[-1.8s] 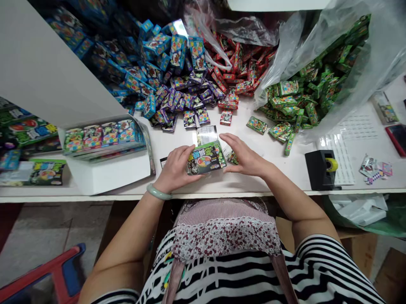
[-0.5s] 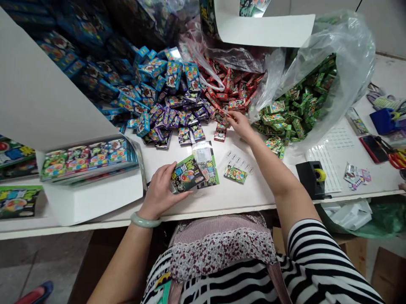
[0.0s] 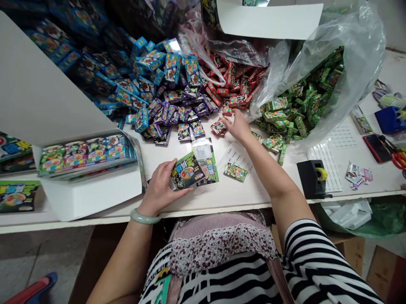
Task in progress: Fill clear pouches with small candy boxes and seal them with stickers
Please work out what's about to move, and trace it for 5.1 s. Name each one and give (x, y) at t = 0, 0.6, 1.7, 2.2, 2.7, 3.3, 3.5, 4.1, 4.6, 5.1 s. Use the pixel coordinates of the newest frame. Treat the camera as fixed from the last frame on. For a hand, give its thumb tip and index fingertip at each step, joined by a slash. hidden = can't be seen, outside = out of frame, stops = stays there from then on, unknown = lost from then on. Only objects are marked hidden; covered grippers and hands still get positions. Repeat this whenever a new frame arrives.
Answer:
clear pouch with printed card: (188, 171) (190, 170) (193, 173) (187, 174) (185, 174) (179, 172) (181, 171) (188, 169) (200, 173) (194, 170)
red candy box: (219, 127) (215, 154) hidden hidden hidden hidden hidden hidden hidden hidden
purple candy box: (197, 129) (197, 129) (195, 131) (195, 130) (195, 132) (208, 138) (213, 143) (218, 148) (215, 168) hidden
left hand: (192, 186)/(180, 158) (194, 187)/(180, 156) (197, 190)/(183, 160) (193, 190)/(178, 161) (191, 190)/(176, 161) (187, 188)/(171, 160) (189, 187)/(174, 159) (193, 186)/(180, 158) (199, 191)/(190, 160) (199, 188)/(184, 159)
right hand: (222, 122)/(229, 111) (220, 167)/(207, 143) (194, 134)/(200, 126) (200, 131)/(200, 121) (194, 142)/(194, 123) (216, 136)/(203, 134) (220, 141)/(210, 132) (223, 160)/(207, 143) (223, 178)/(199, 158) (211, 166)/(203, 156)

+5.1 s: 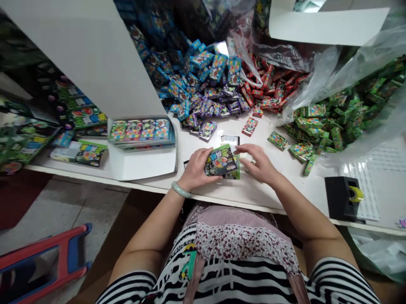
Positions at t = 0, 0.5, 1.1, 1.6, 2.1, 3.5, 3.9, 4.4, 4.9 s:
clear pouch with printed card: (220, 160) (214, 168) (196, 157) (199, 153) (216, 159) (225, 174) stops
blue candy box: hidden (179, 112) (230, 135) (232, 142) (245, 141) hidden hidden hidden hidden
left hand: (222, 177)/(215, 149) (209, 189)/(197, 152) (204, 173)/(190, 144) (208, 168)/(195, 142) (219, 175)/(212, 146) (222, 171)/(216, 148) (221, 155)/(220, 151) (227, 156)/(223, 157) (222, 167)/(223, 161)
right hand: (239, 158)/(233, 148) (186, 119)/(178, 110) (235, 134)/(236, 127) (231, 152)/(236, 133) (247, 154)/(241, 130) (238, 163)/(247, 151) (243, 158)/(243, 153) (235, 160)/(238, 158) (238, 168)/(237, 167)

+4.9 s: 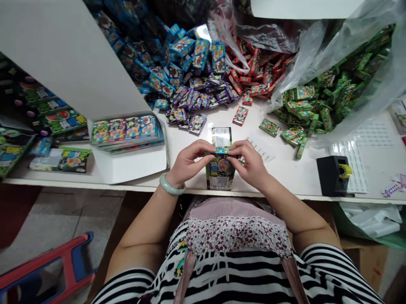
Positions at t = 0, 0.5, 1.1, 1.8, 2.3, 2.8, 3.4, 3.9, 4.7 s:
sticker sheet: (261, 152) (261, 152) (259, 149) (260, 155) (263, 155) (261, 157) (261, 156) (262, 157) (258, 160)
left hand: (213, 158)/(213, 153) (208, 146)/(207, 142) (243, 144)/(241, 141) (251, 149)/(250, 143) (251, 150)/(251, 146) (254, 149)/(249, 149) (254, 147)/(249, 147) (253, 149)/(249, 149) (258, 153)/(253, 151)
right hand: (229, 158)/(228, 157) (246, 149)/(245, 139) (270, 158)/(274, 155) (271, 155)/(271, 149) (271, 156)/(269, 154) (272, 153)/(272, 154) (270, 151)/(272, 154) (270, 152)/(272, 156) (263, 155)/(267, 155)

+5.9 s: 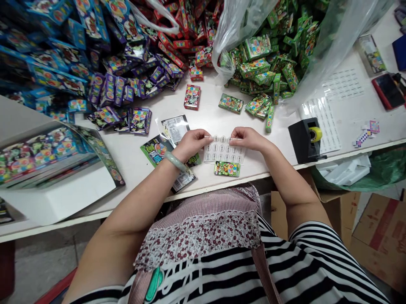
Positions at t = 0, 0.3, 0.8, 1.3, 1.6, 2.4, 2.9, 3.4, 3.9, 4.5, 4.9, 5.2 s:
clear pouch with printed card: (180, 176) (180, 176) (180, 176) (180, 176) (168, 169) (145, 179) (148, 178) (157, 179) outside (14, 154) stops
clear pouch with printed card: (179, 135) (179, 135) (179, 135) (179, 135) (179, 135) (179, 135) (179, 135) (179, 135) (179, 135) (182, 147) (184, 145) (180, 145)
small round sticker: hidden hidden (239, 136) (250, 130) (212, 147) (141, 145) (145, 147) hidden hidden hidden hidden hidden
left hand: (214, 141)/(209, 142) (214, 139)/(209, 141) (213, 143)/(208, 142) (213, 146)/(214, 143) (157, 140)/(154, 130) (145, 158)/(142, 147) (151, 151)/(141, 148) (154, 179)/(157, 162) (11, 173)/(2, 153) (189, 164)/(172, 144) (187, 165)/(173, 144) (181, 158)/(164, 140)
right hand: (228, 144)/(233, 141) (229, 144)/(233, 141) (239, 141)/(239, 135) (250, 128)/(252, 128) (210, 147)/(214, 144) (138, 148)/(148, 145) (140, 144)/(149, 144) (145, 154)/(151, 145) (166, 147)/(177, 141) (175, 143)/(169, 119) (169, 131)/(166, 111) (160, 117)/(162, 115)

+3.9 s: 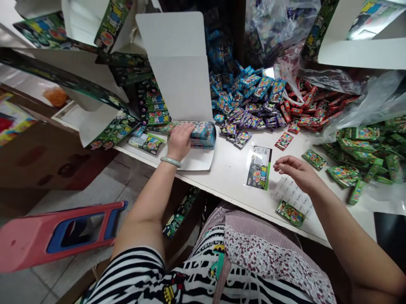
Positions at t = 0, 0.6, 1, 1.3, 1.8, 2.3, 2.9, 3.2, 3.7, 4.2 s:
clear pouch with printed card: (174, 127) (190, 127) stops
clear pouch with printed card: (259, 167) (260, 168) (261, 167) (262, 166) (256, 163) (261, 165) (253, 162) (258, 166) (261, 164) (264, 187)
left hand: (191, 135)/(195, 126) (258, 183)/(254, 162) (256, 183)/(254, 162) (258, 175)/(253, 157) (248, 158)/(249, 157) (246, 168)/(258, 159) (252, 157)/(248, 154) (253, 161)/(251, 158) (254, 175)/(252, 171) (259, 173)/(254, 155)
right hand: (277, 165)/(278, 164) (256, 162)/(261, 145) (257, 152)/(261, 140) (261, 143)/(261, 141) (265, 153)/(267, 149) (256, 164)/(258, 165) (273, 163)/(266, 158) (266, 166)/(265, 163) (263, 180)/(265, 176) (276, 182)/(285, 164)

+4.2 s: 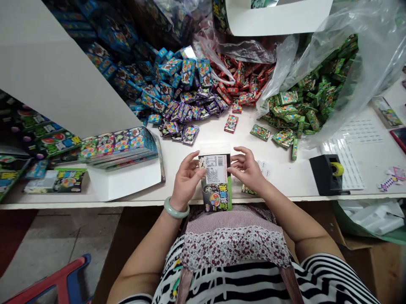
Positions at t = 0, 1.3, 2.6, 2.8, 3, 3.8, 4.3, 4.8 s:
clear pouch with printed card: (216, 182) (216, 194) (207, 188) (210, 189) (219, 190) (218, 192) (199, 167) (200, 166)
small round sticker: hidden hidden (264, 161) (268, 160) (232, 168) hidden hidden hidden
left hand: (206, 169)/(197, 152) (201, 173)/(201, 176) (204, 169)/(201, 166) (207, 170)/(205, 167) (214, 170)/(213, 170) (214, 173)/(212, 166) (186, 162)/(179, 155) (241, 181)/(244, 183)
right hand: (226, 171)/(231, 150) (214, 173)/(219, 175) (266, 161)/(264, 161) (266, 159)/(268, 160) (233, 165)/(235, 166) (217, 166)/(215, 165) (252, 194)/(250, 182) (256, 191)/(253, 179)

